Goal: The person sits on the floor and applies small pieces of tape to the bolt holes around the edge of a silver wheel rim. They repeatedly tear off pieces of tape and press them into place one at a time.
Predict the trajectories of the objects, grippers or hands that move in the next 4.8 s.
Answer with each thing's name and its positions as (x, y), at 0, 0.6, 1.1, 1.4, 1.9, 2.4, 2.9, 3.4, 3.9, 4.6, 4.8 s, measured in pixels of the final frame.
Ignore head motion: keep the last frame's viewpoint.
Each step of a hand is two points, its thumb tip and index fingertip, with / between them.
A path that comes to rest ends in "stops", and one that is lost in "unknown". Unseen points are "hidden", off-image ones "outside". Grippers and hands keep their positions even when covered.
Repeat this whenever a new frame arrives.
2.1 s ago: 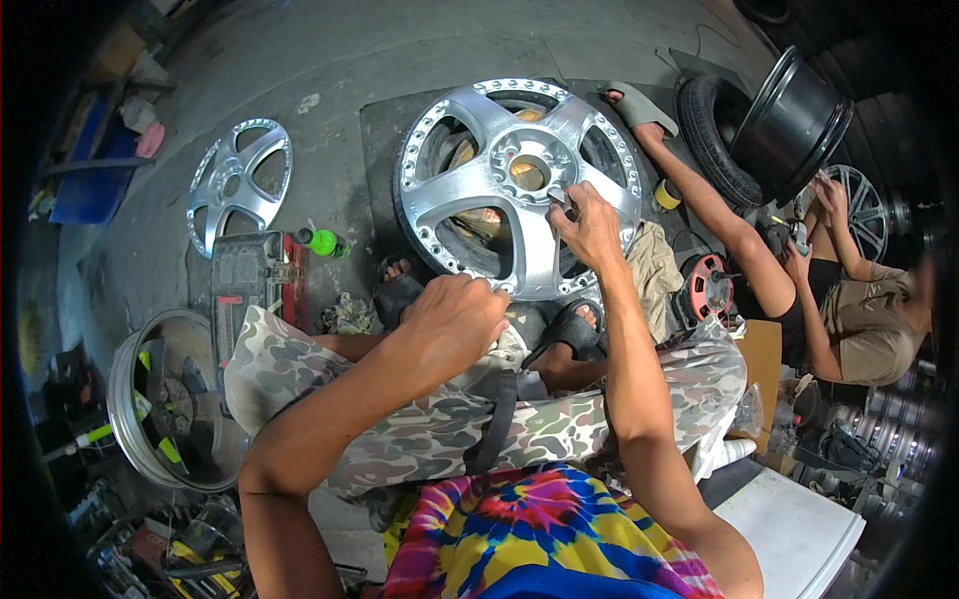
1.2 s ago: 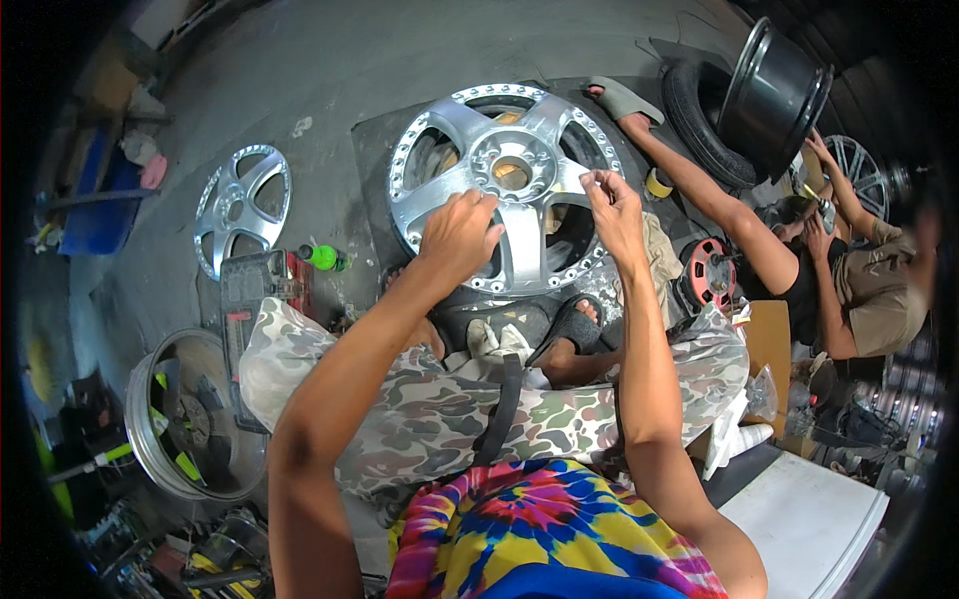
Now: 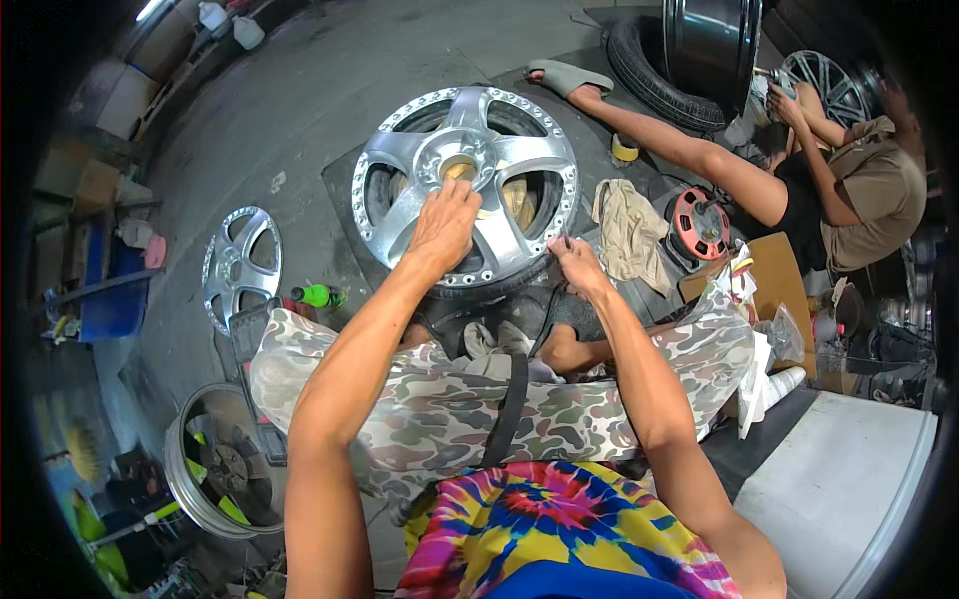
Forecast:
small metal blade: (563, 243) (550, 248) (555, 240) (557, 227) (549, 239) hidden hidden hidden (541, 242) stops
left hand: (462, 220)/(470, 205) (517, 329)/(519, 319) (534, 354)/(529, 341) (512, 356)/(515, 345) (509, 330)/(509, 316) (507, 324)/(501, 320) (511, 319)/(498, 317) (516, 328)/(497, 327) stops
right hand: (549, 238)/(545, 256) (550, 237)/(552, 253) (548, 243)/(560, 252) (558, 230)/(554, 237) (547, 246)/(544, 232) (539, 240)/(538, 230) (542, 246)/(540, 236) (540, 247)/(539, 234) (539, 247)/(537, 232) (532, 253)/(537, 236) (533, 257)/(538, 238)

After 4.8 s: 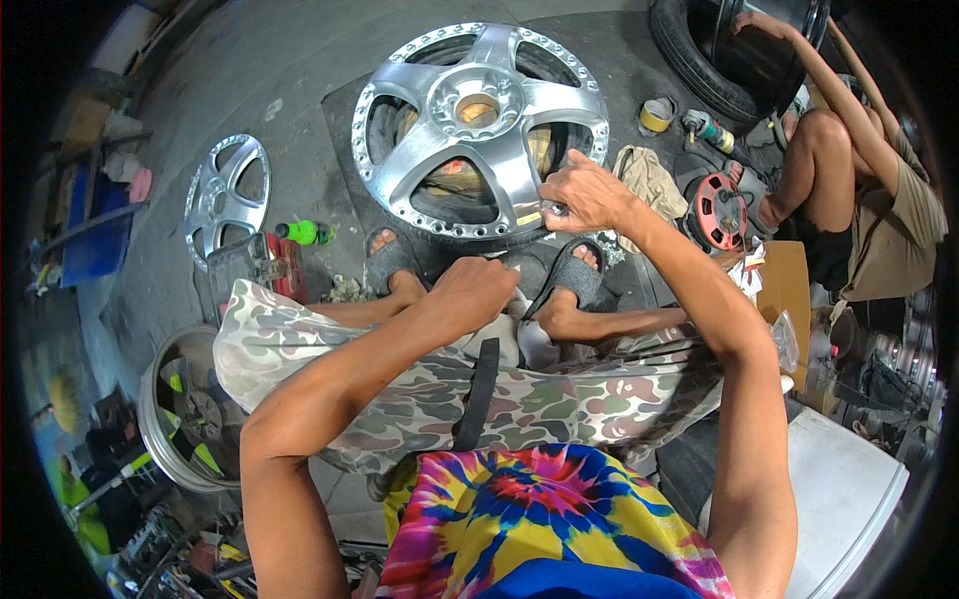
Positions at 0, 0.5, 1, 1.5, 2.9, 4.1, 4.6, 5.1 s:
small metal blade: (556, 208) (553, 223) (536, 253) (545, 258) (584, 104) (556, 232) (597, 198) (576, 173)
narrow masking tape strip: (527, 219) (529, 218) (522, 239) (519, 264) hidden hidden hidden hidden
left hand: (511, 298)/(498, 288) (502, 292)/(501, 291) (500, 274)/(488, 266) (512, 280)/(508, 266) (166, 275)/(167, 211) (368, 213)/(366, 166) (441, 237)/(414, 202) (456, 241)/(434, 215)
right hand: (546, 218)/(553, 198) (556, 228)/(557, 208) (538, 269)/(544, 246) (534, 269)/(529, 265) (585, 120)/(586, 106) (549, 229)/(546, 237) (597, 192)/(589, 187) (580, 175)/(567, 168)

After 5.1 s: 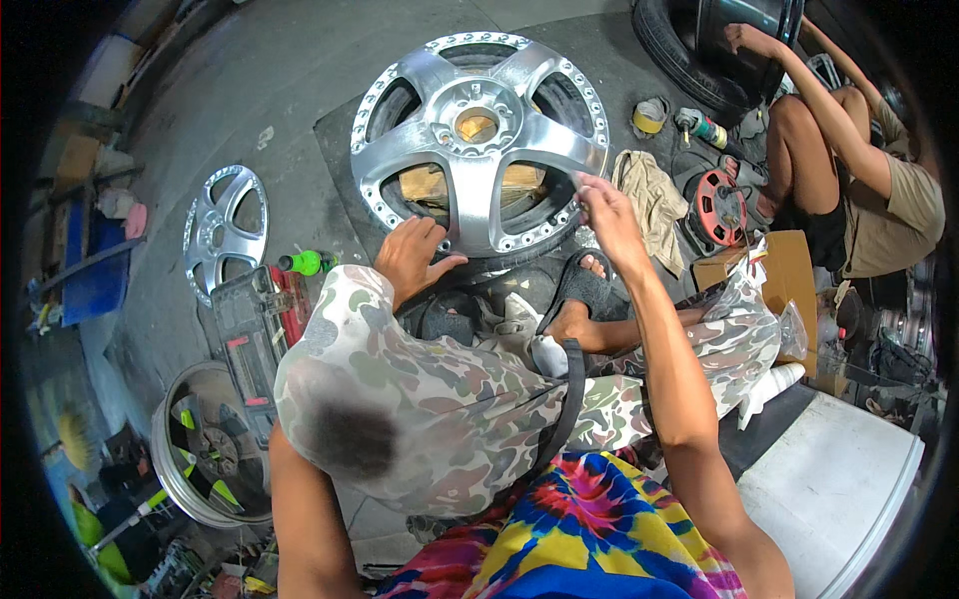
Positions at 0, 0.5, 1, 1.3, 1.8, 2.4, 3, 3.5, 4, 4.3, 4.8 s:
small metal blade: (580, 186) (524, 137) (512, 137) (515, 133) (518, 139) (513, 144) (509, 169) (534, 154) (509, 142) stops
left hand: (465, 262)/(440, 238) (500, 261)/(468, 244) (495, 260)/(465, 246) (486, 216)/(467, 205) (501, 172)/(505, 148) (467, 178)/(468, 158) (507, 189)/(504, 175) (476, 213)/(460, 240) (465, 194)/(461, 201) (462, 191)/(449, 214) (465, 200)/(469, 193)
right hand: (584, 188)/(570, 181) (524, 143)/(523, 133) (521, 143)/(515, 133) (524, 138)/(519, 128) (520, 145)/(517, 138) (510, 154)/(516, 141) (511, 165)/(509, 166) (534, 155)/(539, 155) (509, 150)/(513, 140) (510, 151)/(511, 143) (499, 152)/(511, 142)

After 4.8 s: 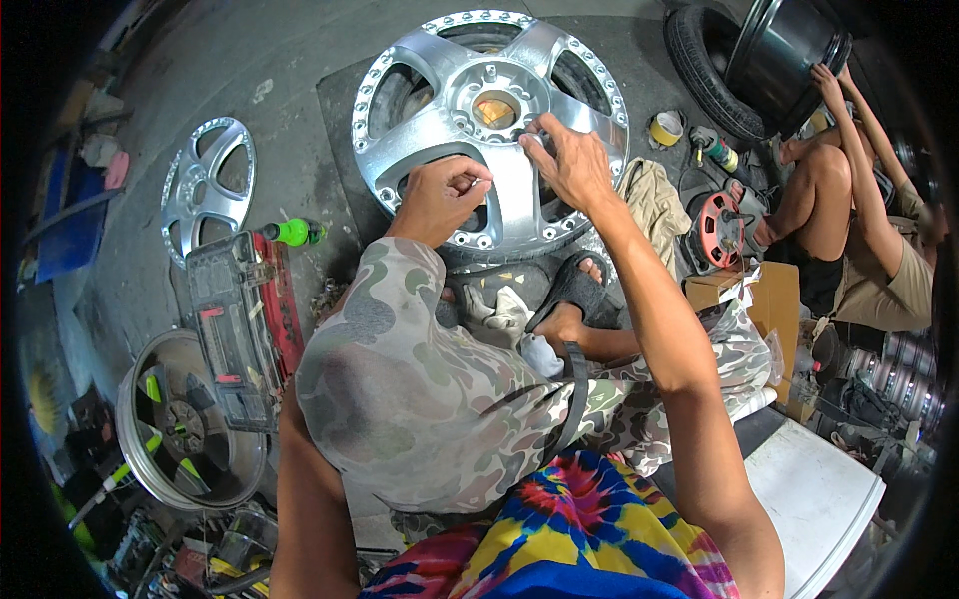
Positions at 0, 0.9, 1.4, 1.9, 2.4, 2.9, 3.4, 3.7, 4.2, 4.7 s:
small metal blade: (533, 130) (523, 146) (521, 169) (542, 275) (561, 336) (550, 289) (539, 246) (527, 249) (521, 288) (543, 289)
wide masking tape strip: hidden hidden (502, 179) (516, 254) (526, 330) (494, 288) (463, 247) (461, 243) (464, 250) (478, 265)
left hand: (484, 187)/(488, 180) (464, 194)/(489, 166) (465, 202)/(488, 166) (473, 208)/(488, 187) (500, 331)/(519, 318) (488, 227)/(488, 253) (486, 267)/(469, 259) (486, 263)/(475, 255) (485, 268)/(481, 257) (504, 283)/(499, 284)
right hand: (525, 142)/(538, 133) (517, 157)/(530, 152) (513, 180)/(524, 176) (542, 285)/(549, 278) (556, 344)/(557, 338) (551, 303)/(541, 288) (537, 257)/(538, 235) (528, 256)/(530, 235) (517, 301)/(525, 277) (522, 289)/(513, 287)

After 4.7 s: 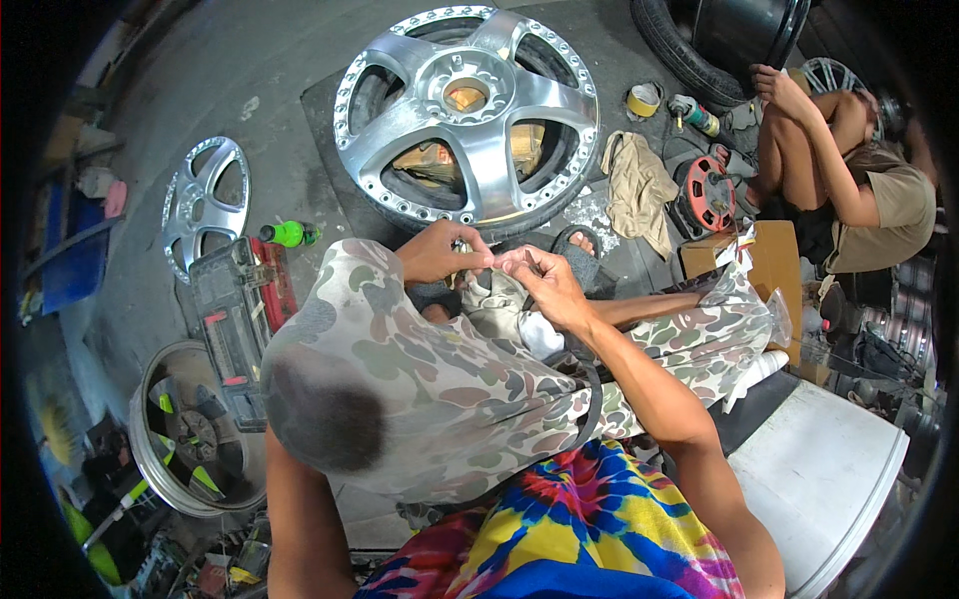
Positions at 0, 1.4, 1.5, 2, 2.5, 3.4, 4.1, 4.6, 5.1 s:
small metal blade: (529, 264) (538, 261) (547, 253) (559, 242) (582, 174) (505, 114) (510, 117) (508, 122) (518, 109)
left hand: (488, 260)/(485, 263) (358, 281)/(336, 249) (367, 229)/(338, 180) (365, 198)/(353, 141) (451, 235)/(412, 195) (485, 163)/(476, 134) (498, 157)/(499, 123) (459, 148)/(465, 123) (493, 166)/(491, 141)
right hand: (508, 265)/(499, 264) (531, 266)/(531, 268) (535, 260)/(536, 261) (551, 244)/(545, 250) (580, 178)/(575, 175) (513, 123)/(510, 109) (512, 127)/(508, 115) (503, 134)/(511, 120) (497, 122)/(503, 125)

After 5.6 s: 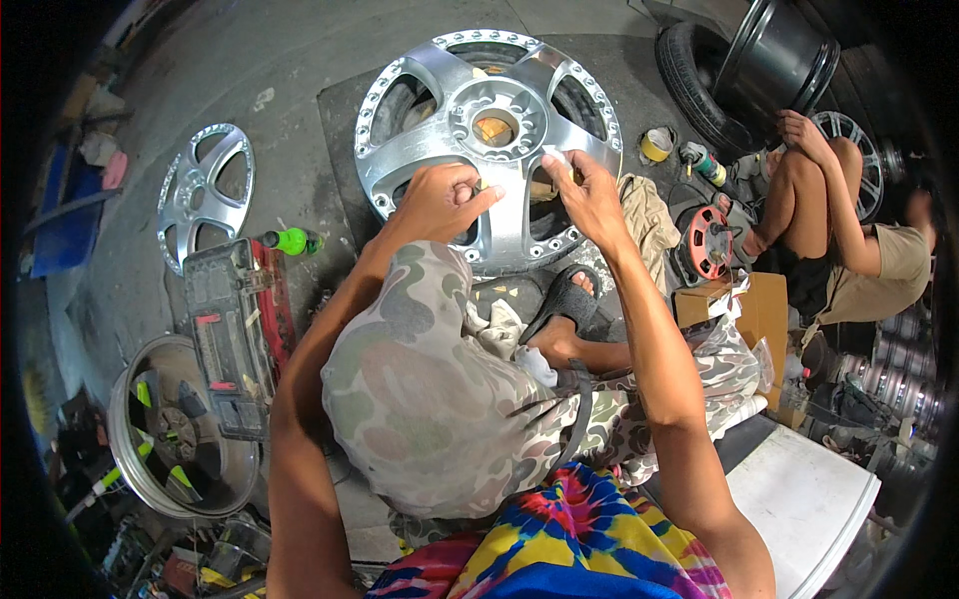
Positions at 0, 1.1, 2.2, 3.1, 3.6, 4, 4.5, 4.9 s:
small metal blade: (554, 156) (530, 157) (524, 179) (523, 174) (528, 211) (530, 272) (543, 279) (502, 166)
left hand: (491, 190)/(467, 199) (495, 189)/(517, 167) outside outside (419, 215)/(406, 164) (499, 279)/(515, 254) (489, 332)/(483, 324) (487, 300)/(471, 287)
right hand: (548, 162)/(554, 164) (534, 163)/(531, 153) (517, 179)/(523, 174) (518, 175)/(523, 172) (528, 214)/(530, 210) (531, 286)/(532, 281) (538, 283)/(539, 282) (497, 172)/(513, 171)

